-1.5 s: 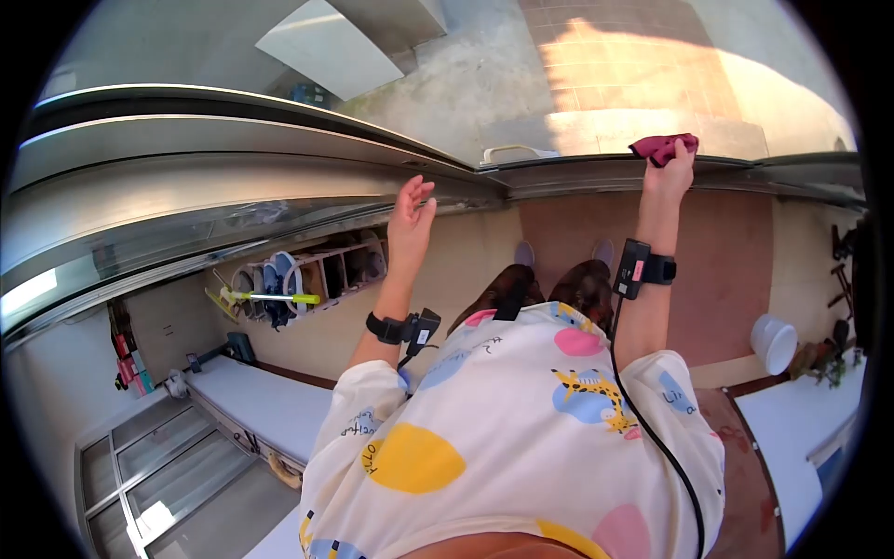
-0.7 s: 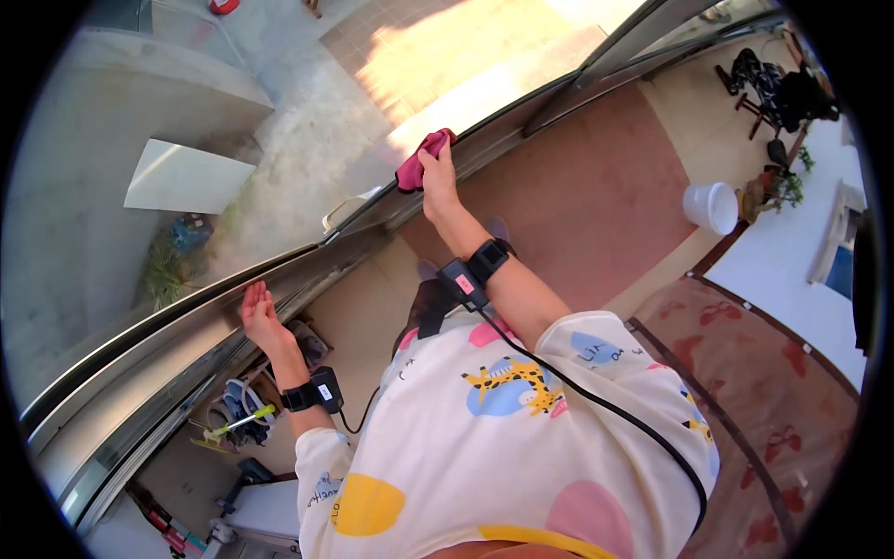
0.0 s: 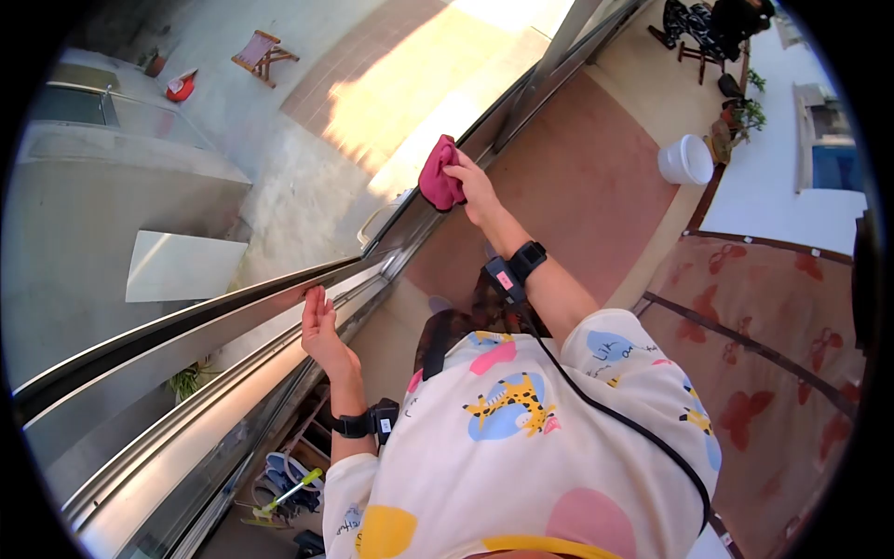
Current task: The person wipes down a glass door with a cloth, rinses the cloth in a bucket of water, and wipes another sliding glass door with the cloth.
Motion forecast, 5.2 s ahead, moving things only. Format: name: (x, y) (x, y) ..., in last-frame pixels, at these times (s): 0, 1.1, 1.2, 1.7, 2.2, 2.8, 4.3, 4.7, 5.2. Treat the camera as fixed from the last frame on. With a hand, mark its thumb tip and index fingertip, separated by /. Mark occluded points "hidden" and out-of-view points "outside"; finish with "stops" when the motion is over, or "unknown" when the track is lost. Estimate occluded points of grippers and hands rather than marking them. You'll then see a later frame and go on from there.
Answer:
magenta cleaning cloth: (440, 175) (266, 290) (278, 285) (289, 232) (343, 138) (284, 153) (310, 21) (437, 10) (561, 39)
metal-framed glass door: (349, 175) (305, 126) (323, 109) (339, 101) (479, 26) (506, 48) (533, 181) (553, 179) (553, 179)
left hand: (334, 307)/(316, 284) (278, 283)/(261, 260) (282, 275)/(269, 248) (310, 224)/(305, 197) (350, 152)/(342, 115) (274, 156)/(281, 154) (323, 15)/(329, 15) (407, 20)/(442, 11) (374, 40)/(390, 39)
right hand: (442, 171)/(434, 153) (279, 329)/(276, 245) (259, 327)/(255, 245) (283, 240)/(293, 165) (348, 142)/(387, 58) (386, 151)/(395, 85) (402, 138)/(398, 144) (436, 10)/(455, 19) (525, 51)/(534, 42)

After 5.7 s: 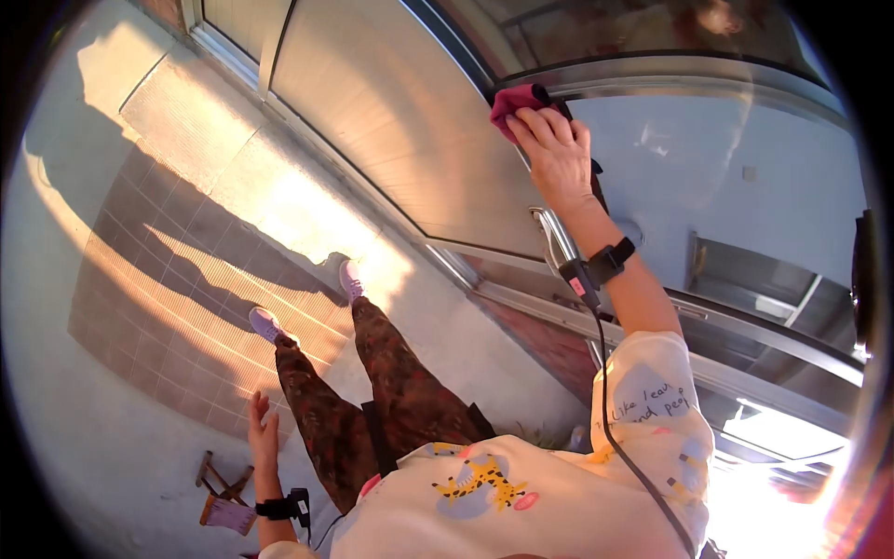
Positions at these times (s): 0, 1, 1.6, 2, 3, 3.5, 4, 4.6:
magenta cleaning cloth: (520, 108) (504, 107) (546, 101) (508, 106) (709, 286) (583, 276) (620, 330) (660, 318)
metal-framed glass door: (559, 126) (559, 126) (559, 126) (559, 126) (559, 126) (559, 126) (559, 126) (647, 121)
left hand: (275, 418)/(256, 393) (263, 452)/(250, 437) (262, 472)/(252, 460) (262, 475)/(252, 463) (193, 432)/(179, 404) (539, 348)/(553, 312) (705, 340)/(720, 318) (722, 305)/(758, 327)
right hand: (540, 142)/(521, 115) (550, 137)/(515, 110) (588, 135)/(555, 99) (554, 134)/(523, 104) (710, 295)/(721, 282) (573, 301)/(572, 285) (629, 323)/(624, 321) (663, 320)/(663, 303)

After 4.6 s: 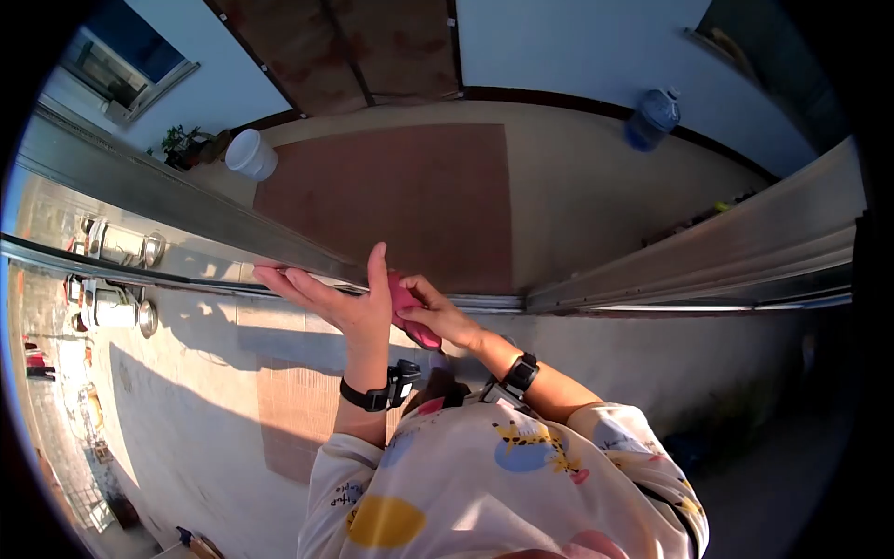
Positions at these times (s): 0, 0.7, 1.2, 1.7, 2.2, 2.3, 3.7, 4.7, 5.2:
magenta cleaning cloth: (411, 310) (406, 262) (387, 163) (388, 115) (381, 100) (388, 102) (392, 125) (398, 235) (381, 292)
metal-framed glass door: (237, 245) (202, 314) (219, 308) (238, 322) (281, 376) (272, 347) (283, 308) (337, 267) (380, 267)
left hand: (366, 246)/(279, 269) (358, 258)/(294, 303) (361, 334)/(299, 312) (284, 400)/(251, 373) (449, 334)/(454, 345) (426, 280)/(429, 284) (404, 293)/(402, 301) (531, 292)/(527, 302) (548, 292)/(544, 302)
right hand: (399, 314)/(397, 292) (408, 238)/(387, 241) (392, 126)/(378, 143) (383, 91)/(380, 103) (371, 86)/(371, 99) (374, 91)/(374, 103) (369, 128)/(372, 136) (379, 240)/(371, 249) (376, 290)/(353, 299)

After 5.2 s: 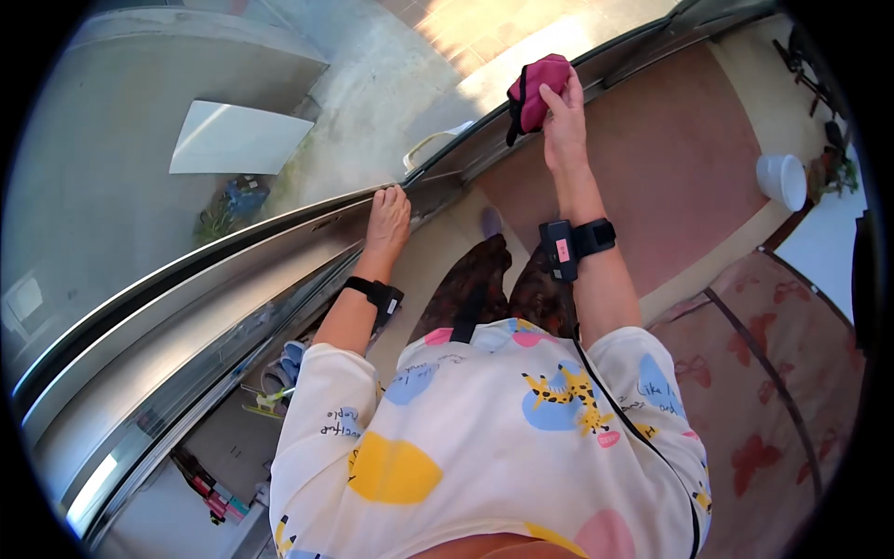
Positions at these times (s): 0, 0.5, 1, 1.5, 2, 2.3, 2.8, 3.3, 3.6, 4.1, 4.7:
magenta cleaning cloth: (538, 92) (436, 147) (175, 289) (184, 181) hidden (137, 236) hidden hidden hidden hidden hidden
left hand: (409, 210)/(406, 199) (408, 332)/(403, 318) (418, 375)/(410, 365) (419, 375)/(412, 366) (376, 363)/(362, 353) (405, 358)/(390, 348) (352, 377)/(329, 367) (382, 372)/(367, 361) (357, 384)/(332, 367) (205, 478)/(181, 490) unknown
right hand: (541, 89)/(560, 67) (466, 112)/(474, 102) (174, 274)/(112, 278) (282, 235)/(248, 254) unknown

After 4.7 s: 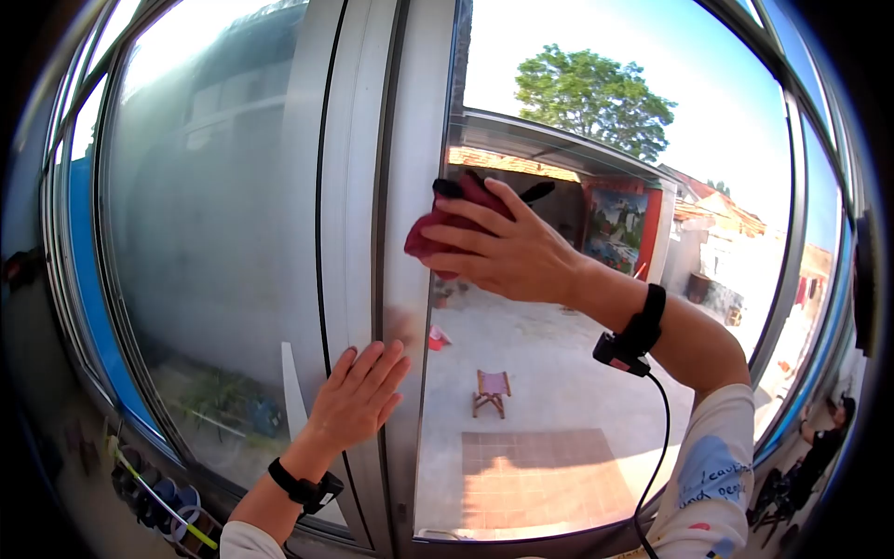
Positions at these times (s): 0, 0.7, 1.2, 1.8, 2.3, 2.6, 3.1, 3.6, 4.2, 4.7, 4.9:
magenta cleaning cloth: (455, 224) (447, 61) (421, 274) (426, 255) outside (339, 71) (342, 8) outside (359, 30) (307, 94) (324, 37)
right hand: (466, 235)/(434, 217) (449, 67)/(429, 43) (434, 300)/(405, 286) (429, 304)/(403, 294) outside (337, 92)/(330, 61) (338, 26)/outside outside (356, 40)/(353, 4) (302, 139)/(289, 107) (309, 12)/outside

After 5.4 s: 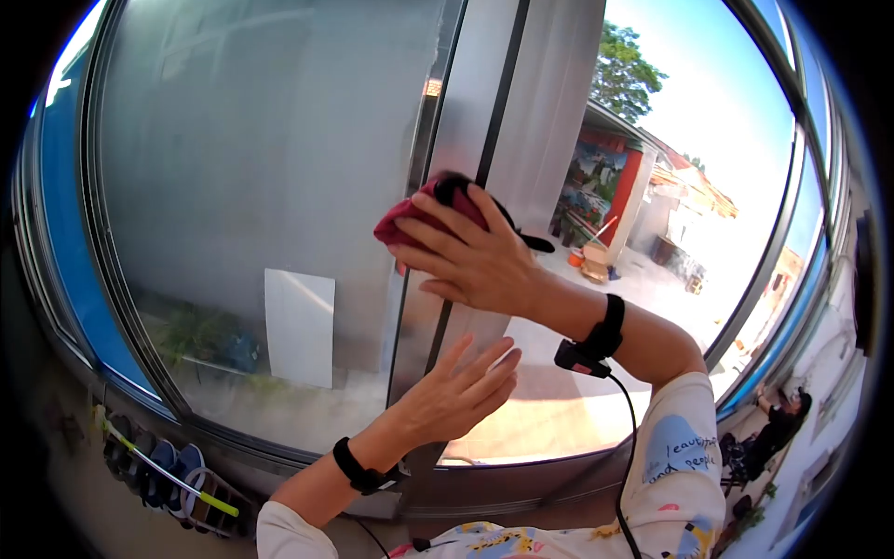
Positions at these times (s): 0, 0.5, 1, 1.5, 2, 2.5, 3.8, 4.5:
magenta cleaning cloth: (436, 217) (429, 304) (424, 369) (422, 381) (493, 306) (392, 422) (392, 467) (445, 439)
left hand: (459, 425)/(471, 409) (299, 539)/(291, 515) (385, 467)/(389, 442) (451, 422)/(420, 383) (506, 247)/(480, 189) (400, 424)/(372, 420) (381, 451)/(391, 447) (436, 426)/(444, 413)
right hand: (425, 341)/(395, 314) (481, 65)/(475, 26) (425, 400)/(402, 384) (449, 425)/(436, 416) (550, 444)/(544, 439) (560, 462)/(554, 458) (583, 482)/(578, 479) (519, 451)/(503, 450)

